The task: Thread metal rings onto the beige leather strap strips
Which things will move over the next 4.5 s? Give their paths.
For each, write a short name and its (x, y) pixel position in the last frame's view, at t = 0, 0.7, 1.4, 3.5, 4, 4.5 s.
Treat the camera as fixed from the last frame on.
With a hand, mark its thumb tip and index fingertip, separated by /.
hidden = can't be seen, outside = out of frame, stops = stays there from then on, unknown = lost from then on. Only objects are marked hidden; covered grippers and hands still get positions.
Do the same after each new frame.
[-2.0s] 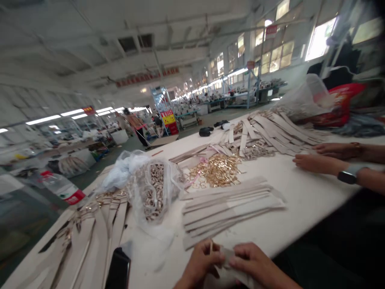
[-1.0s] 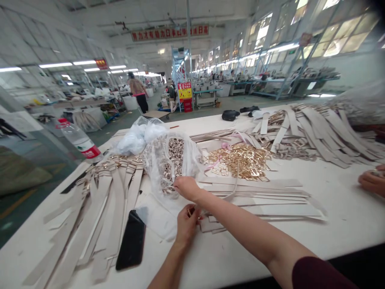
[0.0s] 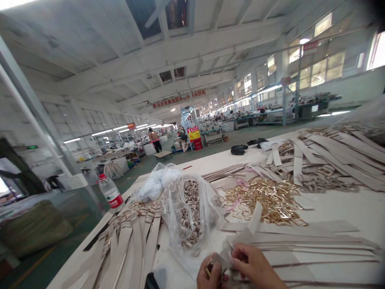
beige leather strap: (248, 233) (278, 260) (289, 265) hidden hidden outside
gold metal buckle ring: (210, 270) (243, 281) outside hidden hidden hidden
small beige keeper loop: (230, 253) (248, 278) (252, 281) hidden hidden hidden
left hand: (220, 263)/(218, 256) (251, 283)/(250, 283) (260, 288)/(252, 280) unknown
right hand: (231, 259)/(233, 262) (255, 280)/(254, 282) (260, 287)/(260, 284) outside outside outside

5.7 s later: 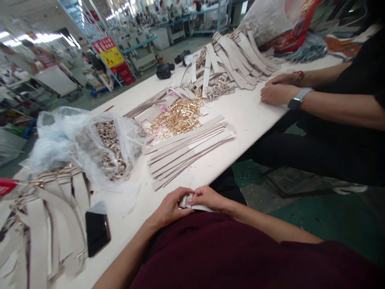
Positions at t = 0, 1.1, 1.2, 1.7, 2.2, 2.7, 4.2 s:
left hand: (191, 211)/(194, 195) (185, 199)/(182, 199) (185, 199)/(182, 200) (180, 199)/(181, 196) (187, 202)/(186, 200) (187, 200)/(186, 202) (191, 212)/(187, 204)

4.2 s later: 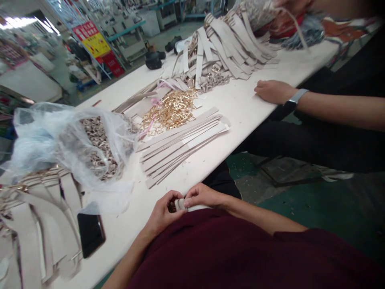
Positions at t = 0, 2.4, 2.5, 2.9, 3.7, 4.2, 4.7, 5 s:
beige leather strap: (197, 208) (138, 201) (131, 209) hidden outside stops
beige leather strap: hidden hidden hidden hidden (173, 133) (175, 128) (157, 133) (149, 161)
gold metal buckle ring: (174, 206) (122, 175) (114, 182) (1, 221) (39, 180) stops
small beige keeper loop: (182, 204) (133, 177) (125, 182) hidden hidden hidden hidden hidden
left hand: (185, 210)/(181, 202) (130, 181)/(138, 175) (128, 183)/(135, 177) (28, 215)/(44, 207) (134, 165)/(138, 161) (139, 151)/(139, 146) (115, 155)/(115, 152) (102, 166)/(95, 157)
right hand: (185, 206)/(187, 206) (155, 198)/(163, 199) (152, 197)/(160, 199) (161, 205)/(167, 206) (164, 198)/(166, 200) (166, 197)/(166, 198) (170, 168)/(164, 162) (163, 164)/(169, 167)

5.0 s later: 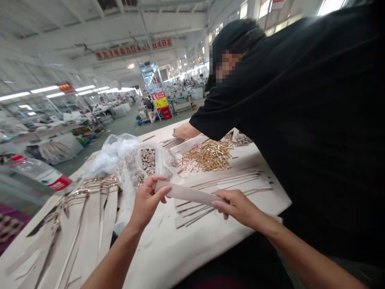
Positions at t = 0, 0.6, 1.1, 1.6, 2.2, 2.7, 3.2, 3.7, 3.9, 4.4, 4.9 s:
beige leather strap: (202, 197) (223, 242) (219, 236) (224, 233) (234, 238) (229, 227) (230, 233) (233, 239) (237, 238) (239, 225) (238, 225)
small beige keeper loop: hidden hidden hidden hidden (180, 192) (193, 205) (199, 209) (202, 213) (213, 213) hidden hidden
left hand: (170, 191)/(166, 182) (198, 217)/(199, 211) (187, 206)/(189, 201) (151, 188)/(153, 186) (179, 191)/(180, 187) (195, 202)/(197, 200) (200, 209)/(198, 197) (201, 207)/(193, 195) (212, 212)/(216, 203) (187, 166)/(190, 166) (187, 168)/(187, 168)
right hand: (212, 205)/(215, 208) (200, 217)/(198, 230) (198, 221)/(201, 228) (201, 213)/(200, 218) (206, 209)/(202, 209) (205, 212)/(198, 211) (205, 213)/(203, 218) (208, 218)/(210, 195) (213, 210)/(210, 196) (220, 200)/(217, 204) (220, 201)/(217, 204)

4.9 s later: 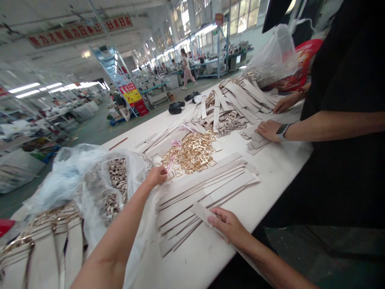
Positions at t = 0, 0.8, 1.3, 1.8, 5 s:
beige leather strap: (233, 246) (234, 268) (228, 256) (257, 273) (209, 243)
gold metal buckle ring: (168, 173) (184, 224) (200, 232) (186, 222) (209, 234)
left hand: (167, 177)/(168, 176) (192, 223)/(195, 217) (201, 224)/(198, 216) (185, 221)/(191, 215) (206, 234)/(207, 235)
right hand: (209, 218)/(206, 219) (199, 230)/(197, 226) (203, 224)/(199, 223) (217, 227)/(213, 225) (214, 245)/(209, 243)

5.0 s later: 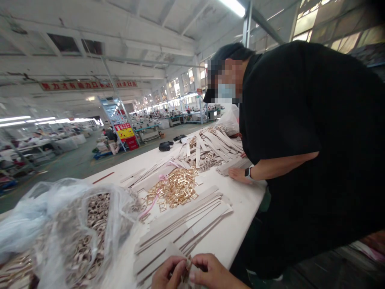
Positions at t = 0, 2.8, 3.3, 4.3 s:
beige leather strap: (188, 273) outside outside (142, 278)
gold metal buckle ring: (188, 263) outside outside (134, 275)
left hand: (185, 261)/(187, 266) outside outside (141, 268)/(144, 266)
right hand: (192, 275)/(188, 275) outside outside (90, 259)/(92, 262)

